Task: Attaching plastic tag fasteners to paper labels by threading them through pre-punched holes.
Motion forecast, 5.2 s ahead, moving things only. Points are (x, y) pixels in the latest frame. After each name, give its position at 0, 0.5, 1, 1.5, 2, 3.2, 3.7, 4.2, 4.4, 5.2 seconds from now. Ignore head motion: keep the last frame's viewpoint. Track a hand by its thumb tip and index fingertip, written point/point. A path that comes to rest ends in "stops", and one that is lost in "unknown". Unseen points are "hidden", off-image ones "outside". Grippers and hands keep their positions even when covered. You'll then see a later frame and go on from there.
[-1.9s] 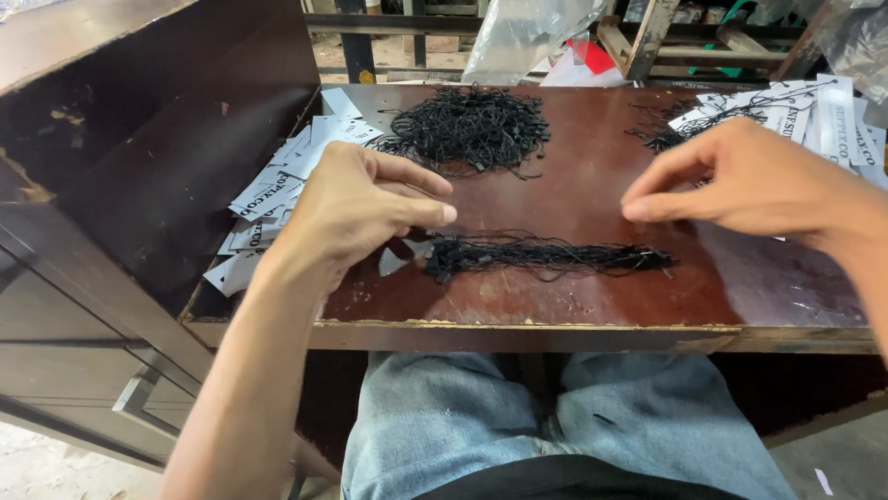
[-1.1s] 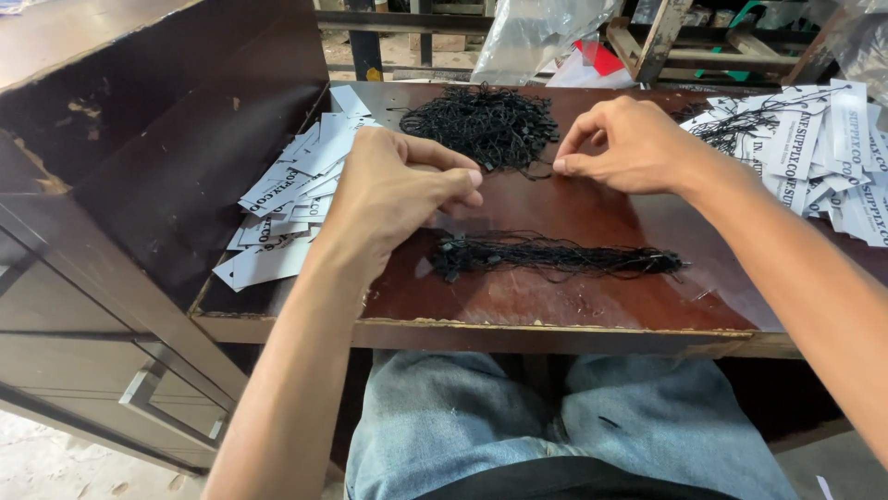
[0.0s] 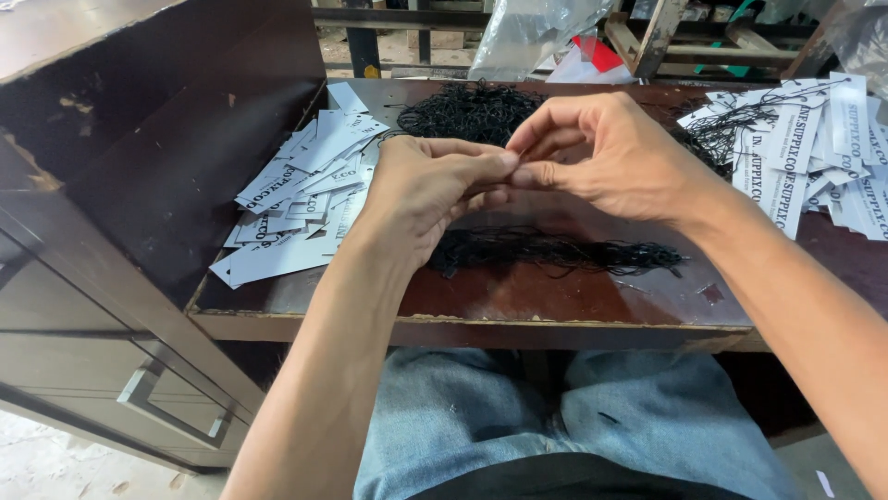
black string tag fastener: (511, 169) (512, 168) (513, 158) (524, 156) (547, 186) hidden hidden hidden hidden hidden
black string tag fastener: hidden hidden hidden hidden hidden (525, 171) (526, 166) (536, 151) (526, 159) (533, 159)
left hand: (520, 158)/(513, 164) (494, 153)/(491, 152) (464, 159)/(464, 157) (451, 160)/(451, 158) (458, 177)/(455, 181) (454, 203)/(456, 216) (465, 181)/(467, 188) (538, 129)/(544, 170) (528, 149)/(524, 155) (549, 172)/(540, 179)
right hand: (517, 184)/(508, 163) (526, 170)/(535, 172) (558, 157)/(567, 160) (594, 158)/(597, 158) (642, 201)/(644, 196) (537, 168)/(535, 163) (537, 156)/(540, 160) (537, 154)/(544, 137) (531, 166)/(532, 142) (528, 170)/(519, 161)

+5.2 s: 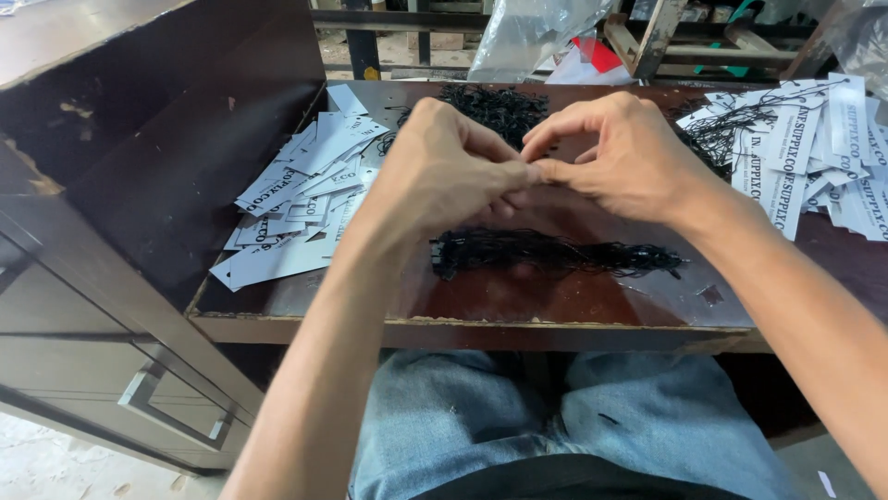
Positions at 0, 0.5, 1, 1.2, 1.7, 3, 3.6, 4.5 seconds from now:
black string tag fastener: (531, 161) (518, 161) (527, 186) (537, 196) (548, 225) hidden hidden hidden
black string tag fastener: hidden hidden hidden hidden hidden (533, 158) (497, 153) (481, 164)
left hand: (547, 174)/(538, 182) (468, 173)/(472, 182) (439, 191)/(442, 199) (439, 197)/(446, 210) (444, 229)/(448, 241) (517, 131)/(517, 172) (484, 158)/(488, 148) (459, 142)/(470, 148)
right hand: (527, 172)/(518, 163) (566, 163)/(566, 159) (621, 195)/(615, 191) (632, 215)/(629, 202) (655, 238)/(653, 237) (540, 156)/(539, 170) (502, 168)/(497, 152) (521, 161)/(515, 145)

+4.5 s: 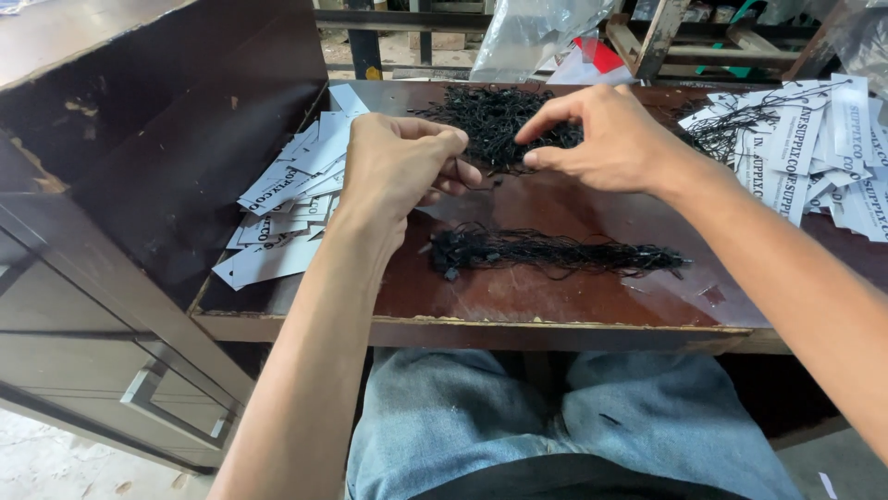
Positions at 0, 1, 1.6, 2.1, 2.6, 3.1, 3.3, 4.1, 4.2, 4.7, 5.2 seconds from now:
black string tag fastener: (483, 162) (484, 153) (510, 146) (524, 152) (552, 169) (570, 223) (568, 232) (569, 247) (569, 249) hidden hidden
left hand: (461, 141)/(472, 146) (436, 126)/(438, 156) (513, 155)/(522, 153) (500, 182)/(488, 200) (477, 220)/(471, 224) (476, 231)/(470, 233) (470, 236)/(462, 240) (465, 251)/(453, 255) (479, 249)/(450, 254) (481, 208)/(467, 226) (482, 180)/(472, 195)
right hand: (522, 160)/(517, 144) (497, 154)/(495, 153) (495, 130)/(494, 132) (550, 120)/(570, 123) (643, 137)/(657, 138) (671, 224)/(673, 235) (672, 236)/(666, 247) (671, 250)/(670, 263) (667, 250)/(663, 258) (598, 188)/(592, 187) (537, 173)/(548, 180)

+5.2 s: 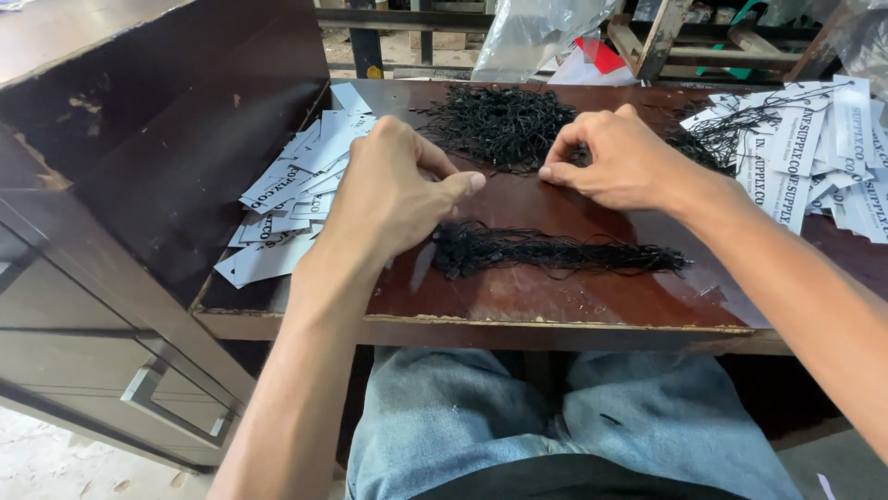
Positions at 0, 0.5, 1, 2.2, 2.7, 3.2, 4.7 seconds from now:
black string tag fastener: (530, 172) (535, 162) (540, 131) (566, 72) (580, 50) (584, 51) (581, 134)
left hand: (486, 179)/(476, 194) (486, 190)/(502, 196) (478, 162)/(474, 186) (477, 90)/(473, 77) (479, 113)/(482, 77) (593, 42)/(586, 65) (501, 136)/(501, 127)
right hand: (540, 173)/(550, 180) (549, 160)/(546, 158) (548, 120)/(548, 119) (614, 52)/(606, 46) (625, 7)/(609, 13) (602, 34)/(586, 31) (673, 127)/(664, 138)

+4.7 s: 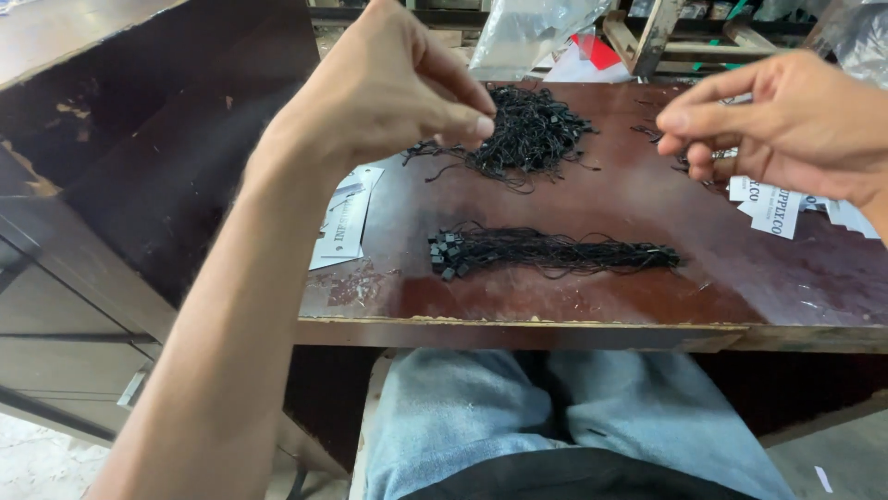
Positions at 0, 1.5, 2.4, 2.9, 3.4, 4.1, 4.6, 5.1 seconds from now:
black string tag fastener: hidden hidden (536, 143) (563, 141) (589, 131) (586, 156) stops
left hand: (495, 133)/(495, 124) (434, 170)/(435, 172) (516, 156)/(515, 177) (528, 159)/(537, 151) (466, 145)/(488, 146) (486, 95)/(505, 95) (485, 125)/(496, 116) (474, 117)/(484, 111)
right hand: (668, 123)/(659, 133) (549, 177)/(545, 173) (547, 142)/(536, 144) (588, 139)/(583, 140) (651, 128)/(638, 130) (619, 171)/(612, 168) (611, 171)/(603, 164) (614, 164)/(606, 162)

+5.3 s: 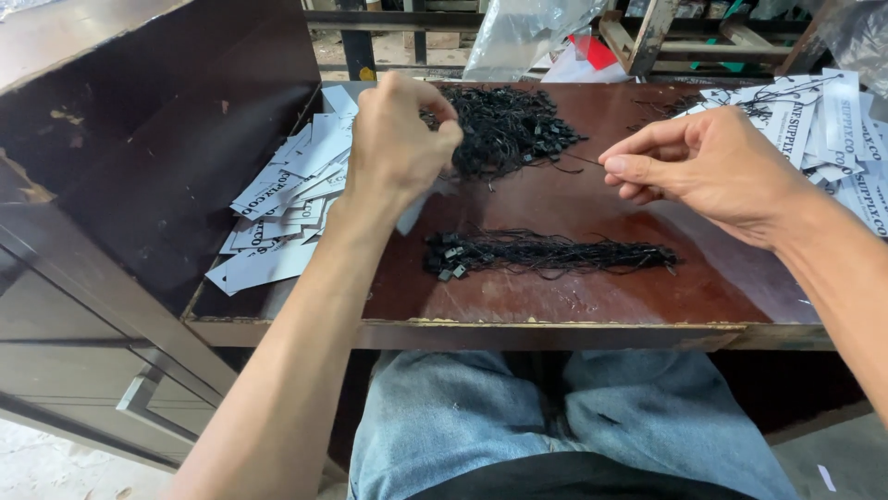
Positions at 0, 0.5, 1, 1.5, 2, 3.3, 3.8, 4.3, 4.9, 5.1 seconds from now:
black string tag fastener: (579, 157) (581, 151) (575, 156) (581, 155) (601, 142) (598, 157) (602, 155) hidden hidden hidden
black string tag fastener: hidden hidden hidden hidden hidden hidden hidden hidden (531, 169) (531, 147)
tangled pile of black fasteners: (502, 129) (504, 128) (501, 129) (500, 131) (501, 127) (497, 128) (497, 128) (488, 129) (495, 124) (479, 122)
left hand: (443, 129)/(458, 132) (443, 138)/(460, 142) (447, 114)/(444, 124) (444, 170)/(459, 146) (511, 164)/(530, 132) (434, 167)/(457, 141) (447, 134)/(449, 146) (418, 127)/(420, 105) (466, 158)/(499, 141) (530, 164)/(562, 144)
right hand: (608, 166)/(599, 163) (613, 158)/(607, 150) (606, 170)/(595, 155) (651, 151)/(635, 160) (672, 131)/(659, 141) (636, 176)/(630, 169) (645, 161)/(644, 153) (559, 143)/(553, 137) (552, 180)/(552, 181) (541, 151)/(541, 146)

